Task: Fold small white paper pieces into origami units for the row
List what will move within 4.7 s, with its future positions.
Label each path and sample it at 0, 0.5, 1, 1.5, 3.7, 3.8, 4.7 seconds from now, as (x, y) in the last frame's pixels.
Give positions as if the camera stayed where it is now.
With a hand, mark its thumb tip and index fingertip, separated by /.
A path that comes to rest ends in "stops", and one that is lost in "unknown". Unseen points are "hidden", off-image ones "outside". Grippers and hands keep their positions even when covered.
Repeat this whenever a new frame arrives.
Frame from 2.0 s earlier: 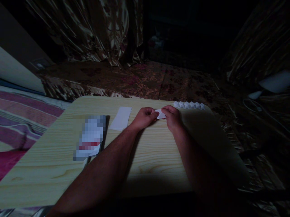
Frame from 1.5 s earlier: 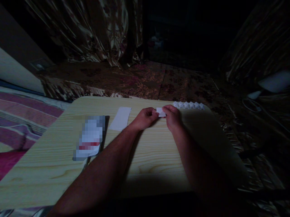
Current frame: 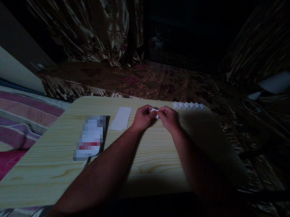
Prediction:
small folded white paper: (155, 113) (154, 112) (153, 113) (149, 109) (152, 111) (150, 111) (150, 110)
left hand: (157, 112)/(155, 113) (156, 112)/(155, 114) (152, 109)/(152, 112) (154, 112)/(153, 112) (152, 110)/(150, 106) (152, 110)/(151, 104) (151, 110)/(150, 103)

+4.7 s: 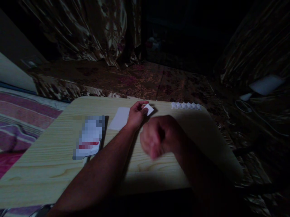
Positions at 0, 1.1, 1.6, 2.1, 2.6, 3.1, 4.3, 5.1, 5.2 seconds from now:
small folded white paper: (149, 110) (151, 114) (152, 115) (154, 112) (153, 110) (152, 113) (153, 115) (151, 109) (151, 109)
left hand: (150, 110)/(148, 103) (152, 111)/(152, 111) (152, 111)/(152, 112) (153, 111)/(152, 112) (154, 111)/(151, 109) (154, 113)/(153, 109) (155, 115)/(154, 110) (150, 110)/(150, 102) (150, 109)/(150, 103)
right hand: (145, 149)/(150, 139) (153, 113)/(153, 114) (153, 114)/(153, 115) (155, 111)/(156, 112) (156, 111)/(157, 110) (156, 112)/(157, 113) (156, 111)/(155, 112) (155, 113)/(154, 107) (155, 112)/(154, 108)

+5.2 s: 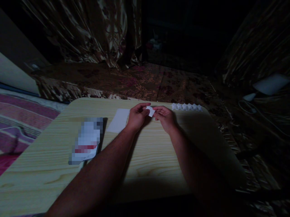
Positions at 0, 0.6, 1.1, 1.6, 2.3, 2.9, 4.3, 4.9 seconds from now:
left hand: (150, 111)/(150, 104) (151, 114)/(152, 107) (153, 113)/(152, 110) (153, 114)/(151, 112) (154, 112)/(153, 111) (149, 113)/(150, 109) (153, 113)/(151, 111) (153, 113)/(153, 111)
right hand: (154, 114)/(154, 110) (157, 108)/(157, 112) (156, 110)/(157, 113) (151, 113)/(152, 111) (155, 112)/(153, 112) stops

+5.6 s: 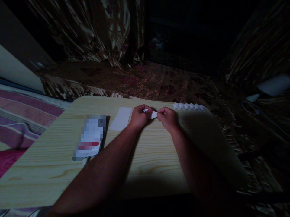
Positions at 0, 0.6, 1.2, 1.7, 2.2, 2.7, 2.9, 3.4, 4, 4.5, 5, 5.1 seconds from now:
small folded white paper: (153, 115) (154, 114) (155, 109) (154, 116) (156, 115) (155, 115) (155, 115) (155, 114) (155, 115) (153, 110) stops
left hand: (152, 111)/(152, 111) (153, 110)/(152, 110) (154, 111)/(151, 106) (154, 110)/(154, 108) (157, 114)/(156, 108) (156, 114)/(155, 107) (155, 113)/(155, 108) (153, 109)/(152, 105) (155, 110)/(153, 105) (159, 115)/(156, 106) (156, 110)/(156, 110) (157, 111)/(156, 110)
right hand: (158, 114)/(158, 114) (162, 109)/(162, 110) (161, 108)/(162, 110) (157, 111)/(158, 111) (158, 111)/(159, 111) (158, 111)/(159, 111) (159, 111)/(160, 111) (158, 111)/(160, 111) (156, 113)/(156, 108) (158, 109)/(158, 110) (155, 113)/(156, 109) (154, 114)/(156, 109)

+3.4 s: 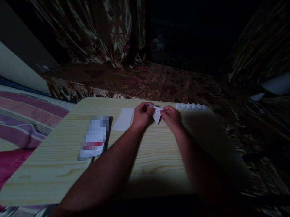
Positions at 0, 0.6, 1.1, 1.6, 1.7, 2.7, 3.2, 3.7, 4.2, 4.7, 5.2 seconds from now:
left hand: (155, 109)/(153, 105) (157, 110)/(155, 106) (161, 115)/(158, 106) (158, 110)/(158, 110) (159, 111)/(158, 110) (160, 113)/(159, 113) (154, 113)/(158, 109) (154, 112)/(157, 110) (157, 113)/(157, 112) (159, 113)/(157, 113) (159, 114)/(157, 116)

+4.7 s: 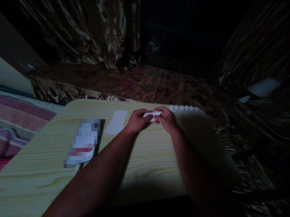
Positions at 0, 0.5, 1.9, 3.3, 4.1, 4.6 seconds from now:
right hand: (155, 117)/(155, 110) (156, 115)/(156, 115) (159, 114)/(159, 114) (156, 111)/(157, 113) (155, 113)/(156, 114) (155, 114)/(155, 115)

